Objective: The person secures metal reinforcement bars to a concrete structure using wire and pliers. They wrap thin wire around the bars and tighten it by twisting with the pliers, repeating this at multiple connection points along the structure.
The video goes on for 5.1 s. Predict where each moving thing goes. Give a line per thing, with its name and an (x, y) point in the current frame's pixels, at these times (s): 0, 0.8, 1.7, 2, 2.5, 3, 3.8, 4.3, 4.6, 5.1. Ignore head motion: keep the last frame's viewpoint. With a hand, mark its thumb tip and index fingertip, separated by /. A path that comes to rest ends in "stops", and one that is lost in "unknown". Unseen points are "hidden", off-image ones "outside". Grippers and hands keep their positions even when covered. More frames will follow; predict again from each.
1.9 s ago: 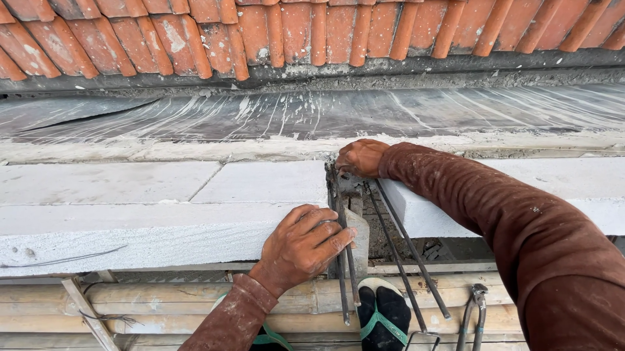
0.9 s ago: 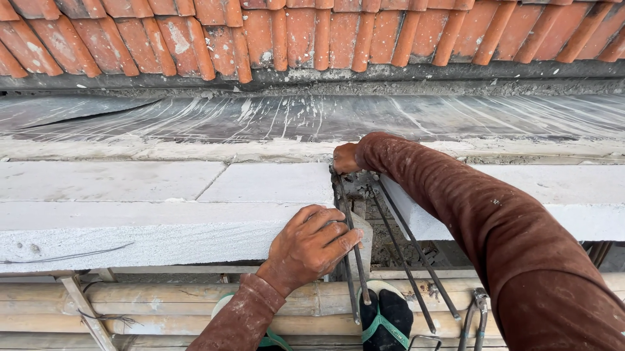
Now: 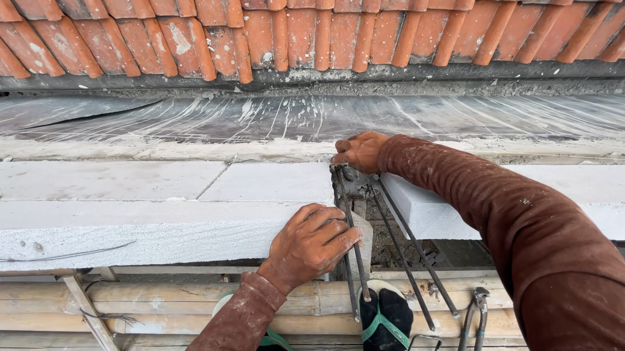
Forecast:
metal pincer pliers: (477, 317) (477, 317) (477, 317) (477, 317) (477, 317) (477, 317) (477, 317) (477, 317) (465, 313) (535, 313)
thin tie wire: (337, 169) (335, 169) (337, 170) (335, 170) (336, 171) (343, 175) stops
left hand: (353, 242)/(359, 234) (354, 242)/(358, 234) (354, 242)/(358, 233) (352, 241)/(357, 233) (350, 242)/(360, 230) (342, 178)/(335, 171) (346, 194)/(325, 175) (341, 189)/(322, 174) (342, 188)/(323, 175) (344, 186)/(326, 178)
right hand: (355, 162)/(333, 160) (343, 145)/(335, 151) (339, 171)/(345, 167) (338, 171)/(343, 160) (338, 172)/(346, 170) (346, 170)/(347, 173) (342, 172)/(346, 175) (531, 242)/(558, 236) (451, 337)/(480, 334) (508, 332)/(510, 316)

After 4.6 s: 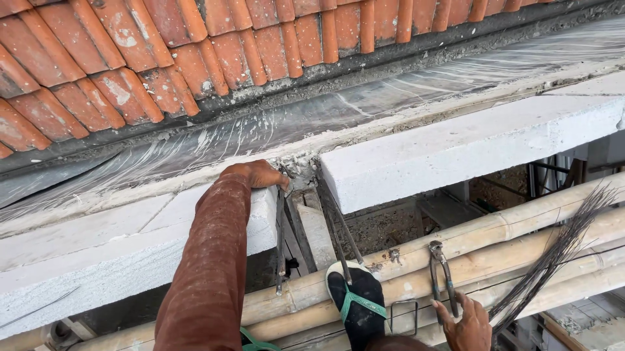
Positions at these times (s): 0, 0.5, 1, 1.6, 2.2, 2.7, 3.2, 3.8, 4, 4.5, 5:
metal pincer pliers: (441, 275) (485, 253) (317, 127) (305, 135) (306, 139) (300, 151) (298, 151) (292, 156) (290, 142) (294, 144) (292, 157)
left hand: (287, 189)/(272, 183) (289, 187)/(276, 185) (287, 191)/(278, 179) (291, 190)/(280, 178) (290, 191)/(280, 179) (256, 191)/(241, 182) (249, 200)/(227, 206) (248, 203)/(230, 199) stops
right hand: (436, 302)/(461, 290) (469, 278)/(470, 263) (332, 132)/(309, 122) (325, 135)/(298, 139) (327, 134)/(317, 129) (328, 136)/(312, 131) (322, 143)/(300, 139) (323, 140)/(314, 134) (300, 136)/(289, 137) (314, 140)/(299, 136) (325, 150)/(318, 140)

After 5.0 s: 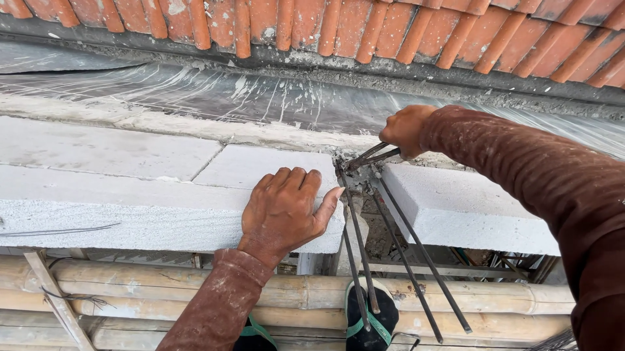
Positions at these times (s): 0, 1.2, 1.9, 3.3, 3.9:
metal pincer pliers: (376, 154) (384, 135) (376, 144) (384, 144) (374, 152)
left hand: (337, 193)/(316, 180) (347, 237)/(364, 230) (346, 231)/(364, 227) stops
right hand: (407, 159)/(401, 144) (388, 140)/(358, 127) (402, 151)/(393, 138) (400, 141)/(380, 134) (407, 151)/(401, 151)

